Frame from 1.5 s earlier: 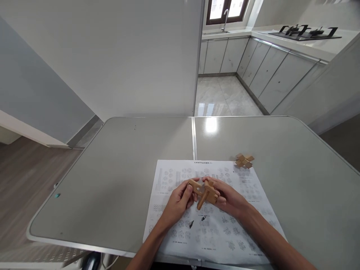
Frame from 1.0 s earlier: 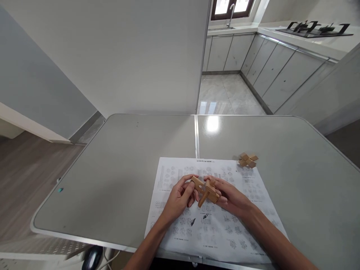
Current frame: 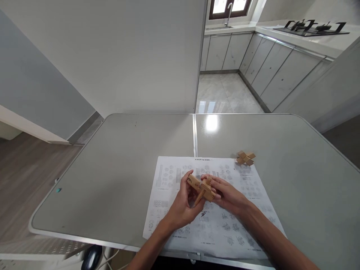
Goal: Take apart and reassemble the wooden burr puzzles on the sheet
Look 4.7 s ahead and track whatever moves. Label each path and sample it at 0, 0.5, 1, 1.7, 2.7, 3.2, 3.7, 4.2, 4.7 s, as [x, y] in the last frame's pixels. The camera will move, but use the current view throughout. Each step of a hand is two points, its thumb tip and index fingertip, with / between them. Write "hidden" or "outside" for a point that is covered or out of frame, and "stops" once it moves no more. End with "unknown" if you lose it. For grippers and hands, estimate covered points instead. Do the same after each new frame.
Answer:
brown notched wooden slat marked 3: [206, 190] [204, 191] [202, 191] [200, 192] [200, 193] [199, 191] [199, 190] [200, 173] [226, 156]
brown notched wooden slat: [200, 196] [195, 194] [194, 195] [197, 195] [193, 197] [191, 194] [191, 192] [196, 171] [226, 156]
brown slotted wooden slat: [200, 187] [200, 191] [199, 192] [199, 192] [201, 193] [200, 191] [200, 190] [201, 174] [227, 156]
left hand: [206, 199]/[194, 171] [204, 201]/[194, 173] [211, 211]/[194, 173] [209, 208]/[191, 172] [212, 209]/[196, 175] [211, 208]/[194, 171] [209, 207]/[193, 169] [202, 196]/[188, 167] [197, 187]/[190, 168]
right hand: [209, 178]/[201, 180] [206, 180]/[200, 182] [205, 180]/[201, 184] [202, 185]/[199, 187] [202, 182]/[200, 185] [205, 181]/[202, 183] [204, 181]/[202, 185] [209, 173]/[207, 175] [225, 161]/[226, 162]

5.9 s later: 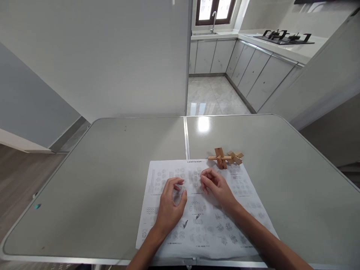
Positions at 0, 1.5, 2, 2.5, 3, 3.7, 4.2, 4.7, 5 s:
small light wooden burr puzzle: [235, 158] [235, 158] [235, 158] [235, 158] [234, 156] [215, 172] [196, 169] [196, 169] [195, 172]
left hand: [183, 190]/[184, 182] [151, 154]/[149, 151] [151, 154]/[149, 150] [152, 154]/[150, 150] [151, 154]/[149, 151] [193, 170]/[194, 166] [196, 172]/[190, 175] [195, 177]/[190, 174] [200, 183]/[196, 162]
right hand: [201, 175]/[203, 179] [212, 170]/[215, 184] [241, 155]/[239, 169] [240, 153]/[233, 147] [239, 153]/[238, 159] [207, 189]/[208, 193] [197, 186]/[200, 192] [201, 175]/[204, 182] [200, 178]/[200, 184]

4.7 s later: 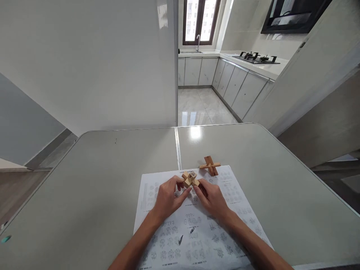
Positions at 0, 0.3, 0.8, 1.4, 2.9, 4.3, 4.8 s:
small light wooden burr puzzle: [190, 180] [189, 184] [188, 186] [189, 190] [190, 192] stops
left hand: [190, 189]/[184, 186] [194, 195]/[190, 174] [195, 196]/[189, 177] [199, 205]/[192, 185] [195, 197]/[193, 182] [195, 198]/[193, 179] [196, 201]/[195, 183]
right hand: [195, 187]/[199, 193] [195, 190]/[195, 196] [194, 189]/[193, 184] [196, 191]/[194, 189] [197, 193]/[202, 198] [190, 201]/[186, 183] [191, 201]/[187, 186]

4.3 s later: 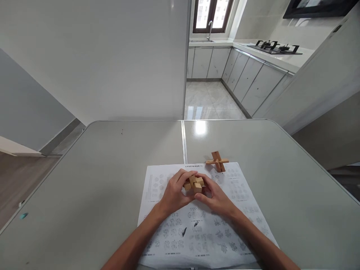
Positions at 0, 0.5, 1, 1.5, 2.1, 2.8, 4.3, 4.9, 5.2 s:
small light wooden burr puzzle: [195, 184] [196, 185] [195, 187] [195, 186] [192, 181] [197, 173] [192, 177] [169, 175] [161, 181]
left hand: [200, 191]/[198, 173] [200, 195]/[200, 176] [200, 196]/[202, 176] [201, 198]/[199, 176] [201, 193]/[196, 172] [180, 173]/[173, 162] [170, 183]/[167, 188] [167, 185]/[157, 187] [167, 190]/[158, 172]
right hand: [194, 194]/[191, 176] [196, 194]/[191, 179] [195, 194]/[192, 179] [198, 189]/[191, 181] [197, 184]/[193, 184] [201, 177]/[198, 181] [196, 183]/[198, 185] [180, 173]/[183, 175] [175, 182]/[176, 181]

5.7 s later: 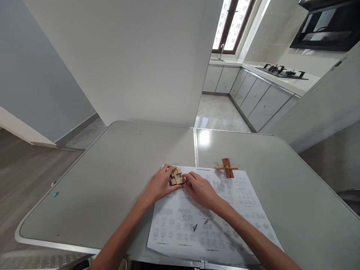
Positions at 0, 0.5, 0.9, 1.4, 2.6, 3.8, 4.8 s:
brown notched wooden slat marked 3: [227, 168] [227, 168] [227, 168] [227, 168] [214, 185] [205, 201] [208, 203]
brown notched wooden slat: [227, 168] [227, 168] [227, 168] [227, 168] [211, 190] [207, 201] [208, 203]
brown slotted wooden slat: [227, 168] [227, 168] [227, 168] [227, 168] [212, 184] [206, 207] [207, 208]
left hand: [182, 186]/[180, 171] [183, 185]/[179, 171] [178, 183]/[174, 170] [178, 173]/[170, 163] [207, 202]/[201, 175] [213, 229]/[209, 186] [210, 221]/[217, 185]
right hand: [186, 184]/[182, 178] [204, 199]/[198, 196] [205, 198]/[200, 198] [222, 188]/[218, 186] [225, 186]/[232, 201] [214, 202]/[209, 204] [215, 197]/[210, 202]

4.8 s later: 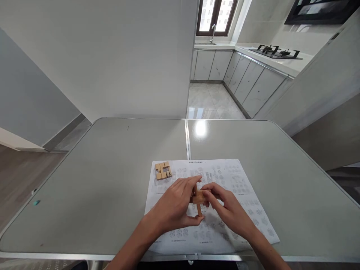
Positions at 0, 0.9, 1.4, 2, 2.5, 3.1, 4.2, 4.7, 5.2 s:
brown notched wooden slat marked 3: [199, 198] [192, 205] [189, 200] [190, 203] [189, 203] [183, 202] [162, 213] [184, 199] [183, 206]
brown notched wooden slat: [199, 197] [202, 206] [198, 203] [164, 178] [155, 186] [154, 179] stops
brown slotted wooden slat: [199, 202] [200, 208] [199, 198] [196, 204] [194, 204] [189, 203] [153, 218] [139, 198] [148, 183]
left hand: [201, 216]/[206, 179] [208, 232]/[205, 183] [202, 221]/[194, 178] [170, 187]/[156, 166] [160, 192]/[149, 175] [158, 185]/[154, 167] [161, 232]/[159, 194] [148, 208]/[140, 182] [158, 192]/[151, 170]
right hand: [205, 192]/[200, 197] [207, 198]/[202, 203] [209, 200]/[203, 196] [206, 200]/[202, 197] [204, 200]/[201, 196] [199, 198]/[196, 195] [174, 204]/[171, 209] [200, 195]/[196, 196] [197, 202]/[194, 203]

